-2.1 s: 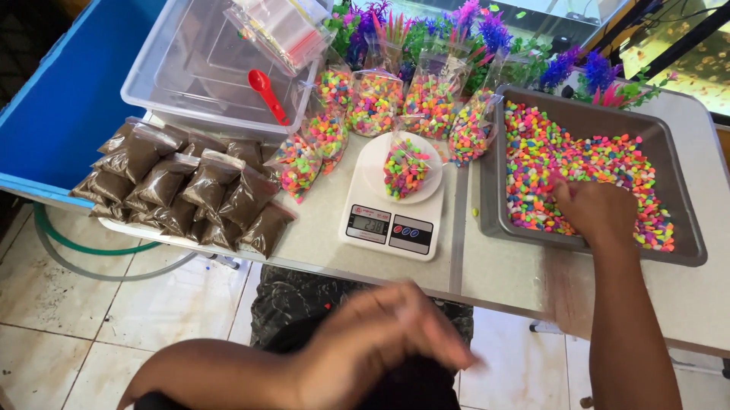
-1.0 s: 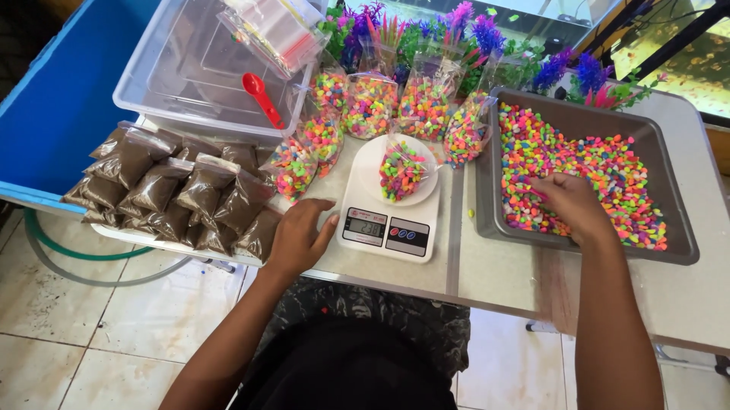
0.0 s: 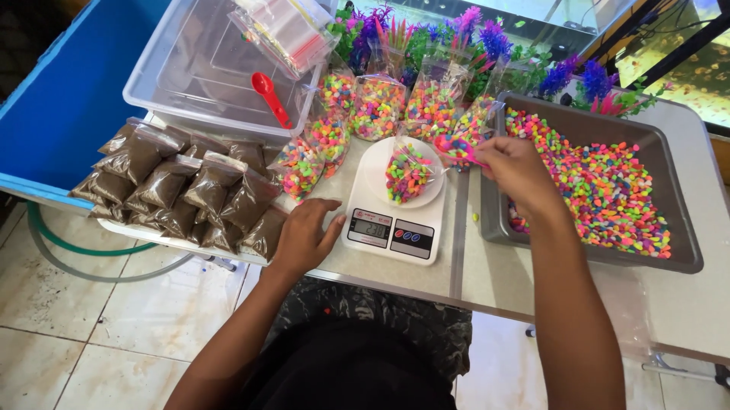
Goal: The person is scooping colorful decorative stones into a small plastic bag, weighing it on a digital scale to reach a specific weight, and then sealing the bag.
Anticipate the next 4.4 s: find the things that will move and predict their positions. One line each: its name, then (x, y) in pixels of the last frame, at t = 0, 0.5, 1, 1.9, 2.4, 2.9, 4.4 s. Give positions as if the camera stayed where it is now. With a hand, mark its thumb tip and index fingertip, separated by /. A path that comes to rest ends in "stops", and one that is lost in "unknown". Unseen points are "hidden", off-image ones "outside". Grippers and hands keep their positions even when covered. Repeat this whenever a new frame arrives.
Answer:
pink plastic scoop: (462, 154) (442, 141) (551, 155) (565, 221) (558, 219) (547, 207) (519, 166)
right hand: (475, 150)/(470, 149) (458, 150)/(452, 142) (559, 159)/(574, 170) (566, 220)/(581, 232) (556, 213)/(571, 232) (545, 202)/(561, 227) (532, 164)/(528, 178)

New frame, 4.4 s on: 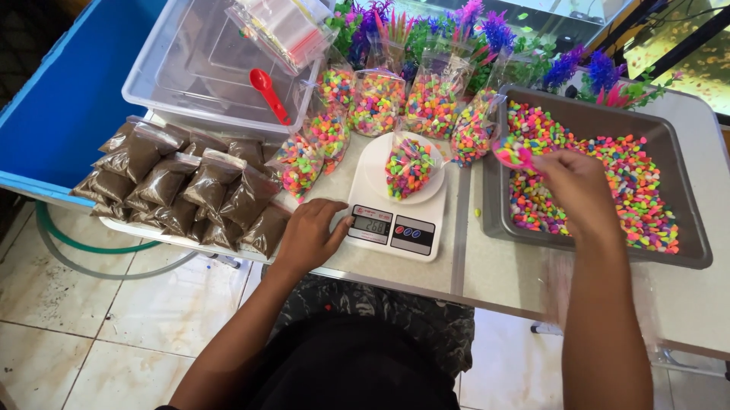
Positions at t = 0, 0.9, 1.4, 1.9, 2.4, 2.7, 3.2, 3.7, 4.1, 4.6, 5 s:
pink plastic scoop: (521, 159) (454, 128) (604, 149) (634, 188) (598, 196) (593, 198) (571, 197) (561, 193) (557, 185) (482, 140) (449, 136)
right hand: (535, 157)/(531, 172) (468, 142)/(467, 135) (620, 162)/(620, 159) (641, 192)/(643, 195) (596, 189)/(604, 193) (593, 192)/(600, 193) (575, 193)/(577, 193) (568, 189)/(576, 190) (572, 184)/(569, 191) (500, 145)/(495, 140) (458, 139)/(461, 131)

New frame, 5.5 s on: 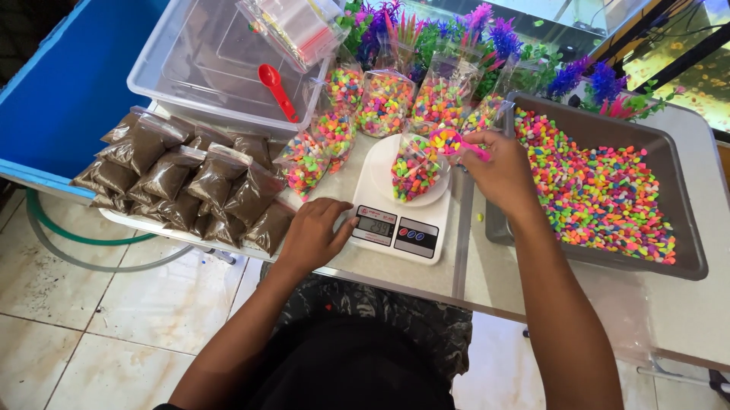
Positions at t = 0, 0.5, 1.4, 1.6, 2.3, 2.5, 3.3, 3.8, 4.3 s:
pink plastic scoop: (454, 143) (451, 147) (460, 142) (480, 146) (552, 172) stops
left hand: (353, 220)/(351, 207) (354, 219)/(351, 206) (355, 220)/(351, 207) (355, 221)/(352, 207) (349, 245)/(346, 241) (351, 305)/(354, 297) (329, 310)/(334, 306) (395, 310)/(399, 308) (420, 295)/(426, 282)
right hand: (466, 153)/(463, 142) (459, 162)/(455, 146) (479, 159)/(469, 149) (492, 162)/(495, 148) (557, 182)/(564, 177) stops

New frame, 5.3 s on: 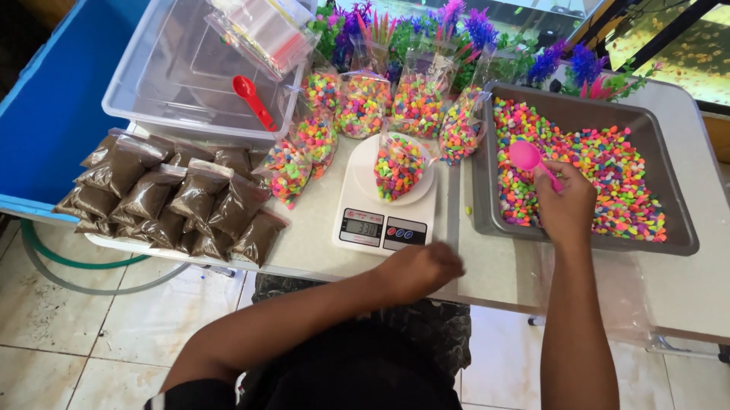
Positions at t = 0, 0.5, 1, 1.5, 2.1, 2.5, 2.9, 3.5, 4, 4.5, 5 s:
pink plastic scoop: (530, 159) (532, 160) (535, 158) (536, 161) (553, 161) (554, 160) (547, 164) (534, 170) (543, 191) (528, 178) (530, 174)
left hand: (453, 274)/(462, 271) (520, 209)/(532, 194) (473, 199)/(466, 204) (462, 216)/(461, 212) (462, 232)/(457, 236) (493, 199)/(484, 191) (503, 190)/(507, 186) (343, 167)/(343, 167) (334, 194)/(334, 195) stops
right hand: (538, 171)/(541, 162) (542, 172)/(543, 165) (543, 172)/(545, 164) (548, 173)/(548, 165) (559, 175)/(562, 169) (559, 174)/(563, 168) (554, 175)/(558, 171) (540, 175)/(541, 179) (553, 188)/(549, 203) (530, 171)/(527, 185) (541, 168)/(541, 186)

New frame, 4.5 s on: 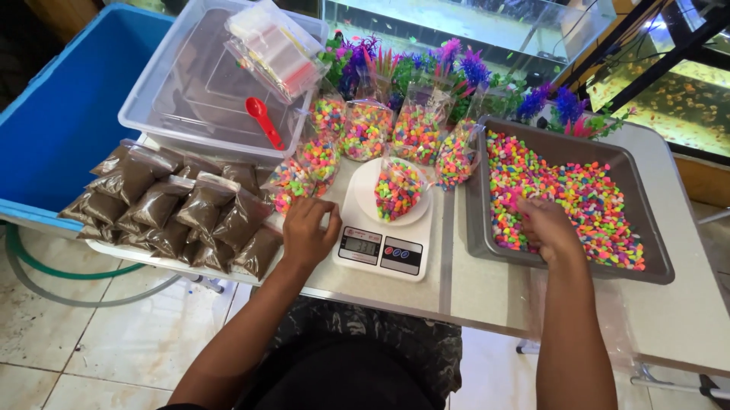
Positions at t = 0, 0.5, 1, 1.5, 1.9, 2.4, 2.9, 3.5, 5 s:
pink plastic scoop: (517, 203) (519, 199) (474, 169) (436, 161) (434, 155) (561, 186) (547, 209) (533, 214) (445, 160)
right hand: (518, 197)/(516, 210) (528, 193)/(528, 210) (490, 165)/(490, 184) (449, 167)/(444, 171) (457, 173)/(447, 161) (577, 192)/(576, 193) (549, 205)/(554, 212) (539, 210)/(550, 211) (461, 158)/(458, 167)

